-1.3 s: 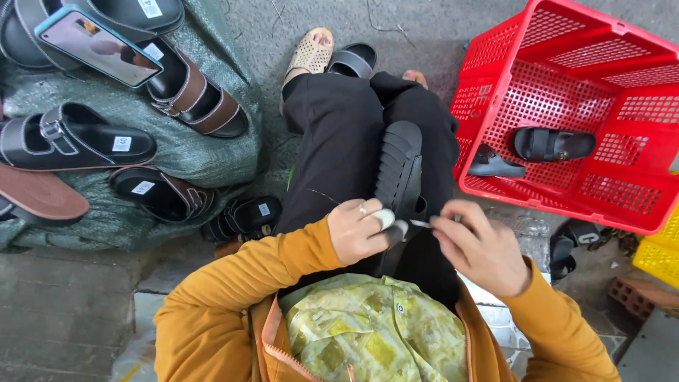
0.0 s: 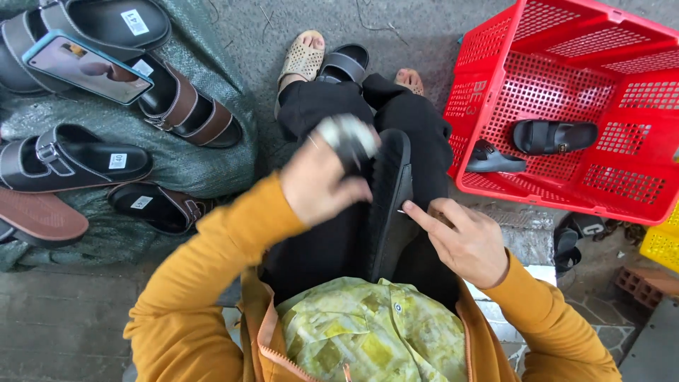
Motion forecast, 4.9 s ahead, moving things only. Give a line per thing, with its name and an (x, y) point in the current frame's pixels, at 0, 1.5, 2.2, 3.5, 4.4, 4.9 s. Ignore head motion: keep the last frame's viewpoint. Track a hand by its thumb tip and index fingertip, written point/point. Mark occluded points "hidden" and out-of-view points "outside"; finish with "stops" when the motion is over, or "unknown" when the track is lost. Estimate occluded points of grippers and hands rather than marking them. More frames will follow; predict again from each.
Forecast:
stitching awl with wooden handle: (430, 215) (427, 235) (441, 244) (407, 202) (423, 238) (446, 223)
left hand: (371, 180)/(371, 135) (395, 239)/(381, 243) (380, 213)/(387, 218) (395, 221)/(387, 167) (400, 227)/(387, 230) (392, 228)/(364, 198)
right hand: (431, 221)/(409, 206) (436, 243)/(424, 232) (421, 230)/(410, 217) (408, 211)/(402, 195) (438, 241)/(423, 231) (425, 235)/(425, 191)

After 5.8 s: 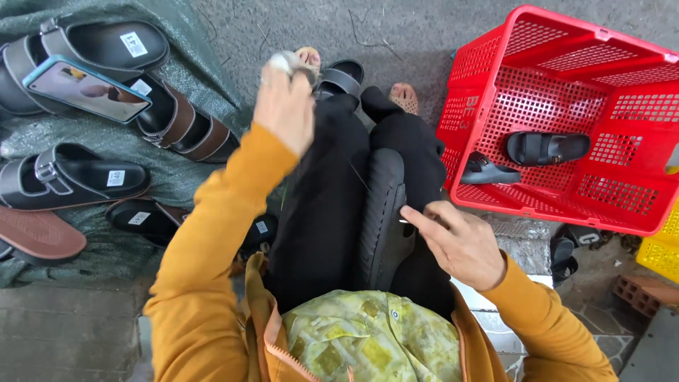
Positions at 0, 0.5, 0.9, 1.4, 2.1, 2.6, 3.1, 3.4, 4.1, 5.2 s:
stitching awl with wooden handle: (430, 221) (426, 223) (402, 217) hidden hidden (430, 233) (432, 216) (427, 217) (404, 214) (446, 242)
left hand: (338, 103)/(319, 99) (387, 234)/(380, 189) (377, 239)/(359, 222) (390, 223)/(373, 217) (389, 239)/(360, 215) (371, 93)/(384, 127) (388, 229)/(383, 180) (388, 228)/(384, 180) (379, 215)/(374, 188) (382, 203)/(375, 218)
right hand: (422, 231)/(406, 211) (426, 232)/(402, 214) (399, 228)/(400, 210) (447, 233)/(421, 216) (455, 240)/(465, 200) (411, 222)/(400, 211) (427, 226)/(405, 210) (424, 226)/(403, 207) (409, 228)/(398, 211) (424, 236)/(415, 229)

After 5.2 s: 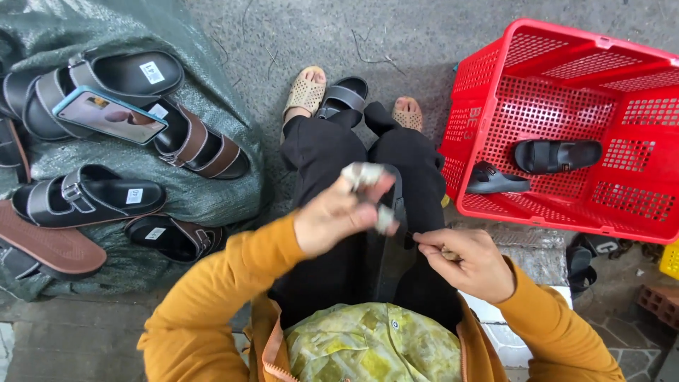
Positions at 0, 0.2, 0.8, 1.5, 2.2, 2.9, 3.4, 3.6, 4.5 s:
stitching awl with wooden handle: (448, 253) (436, 229) (432, 219) (410, 215) (434, 246) (447, 226) (441, 233) (433, 223) (407, 209)
left hand: (382, 215)/(376, 230) (376, 104)/(397, 139) (390, 236)/(385, 188) (382, 236)/(367, 225) (393, 233)/(400, 231) (390, 246)/(383, 231) (375, 117)/(386, 159) (350, 73)/(365, 109) (387, 231)/(364, 204)
right hand: (426, 246)/(417, 240) (419, 231)/(406, 223) (430, 230)/(406, 216) (412, 225)/(410, 210) (453, 251)/(429, 234) (421, 237)/(418, 207) (417, 230)/(409, 226) (411, 217)/(402, 211) (408, 220)/(404, 205)

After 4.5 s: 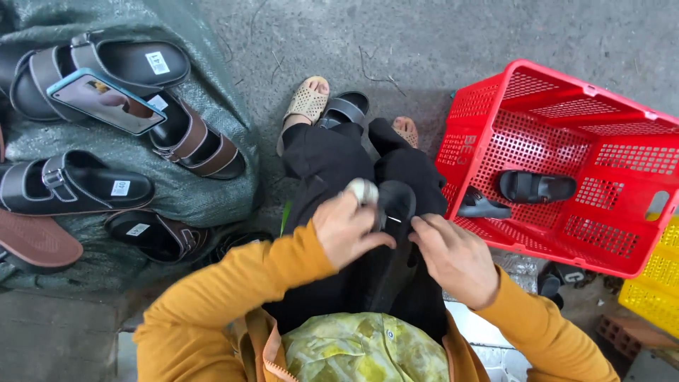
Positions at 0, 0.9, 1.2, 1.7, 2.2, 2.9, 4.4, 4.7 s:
stitching awl with wooden handle: (414, 226) (424, 240) (459, 251) (449, 240) (442, 214) (414, 215) (445, 247) (438, 225)
left hand: (397, 246)/(375, 218) (402, 255)/(388, 255) (403, 255)/(382, 245) (400, 130)/(412, 161) (396, 221)/(394, 171) (388, 240)/(377, 230) (389, 232)/(367, 227) (387, 108)/(395, 142)
right hand: (414, 236)/(411, 221) (435, 253)/(423, 240) (455, 258)/(452, 234) (421, 240)/(413, 236) (440, 222)/(415, 208) (422, 221)/(410, 211) (424, 243)/(414, 243) (413, 230)/(405, 223)

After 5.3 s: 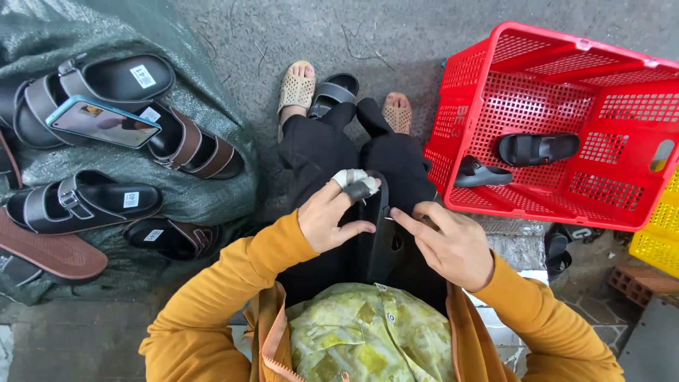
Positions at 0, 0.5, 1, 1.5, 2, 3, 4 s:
left hand: (383, 226)/(379, 181) (386, 233)/(379, 183) (384, 229)/(370, 178) (382, 232)/(370, 181) (386, 232)/(375, 182) (393, 202)/(387, 177) (385, 239)/(368, 183)
right hand: (419, 230)/(394, 213) (419, 230)/(392, 212) (400, 236)/(401, 207) (401, 224)/(395, 222) (403, 223)/(415, 183) (400, 215)/(401, 179) (409, 229)/(404, 222)

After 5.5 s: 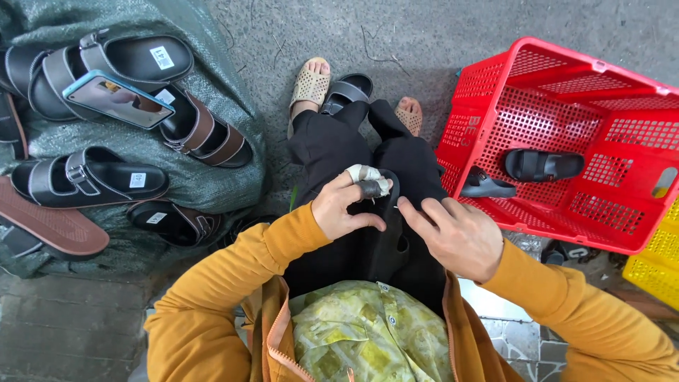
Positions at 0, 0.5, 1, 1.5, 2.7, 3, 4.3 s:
stitching awl with wooden handle: (424, 215) (428, 214) (432, 212) (417, 211) (426, 225) (438, 233) (437, 226)
left hand: (391, 227)/(390, 185) (390, 227)/(388, 183) (390, 227)/(389, 184) (387, 228)/(389, 186) (395, 228)/(385, 232) (388, 234)/(381, 235) (389, 233)/(385, 223)
right hand: (423, 227)/(403, 205) (451, 225)/(421, 200) (432, 219)/(404, 203) (417, 224)/(400, 207) (431, 237)/(420, 223) (445, 223)/(433, 211) (449, 222)/(433, 211)

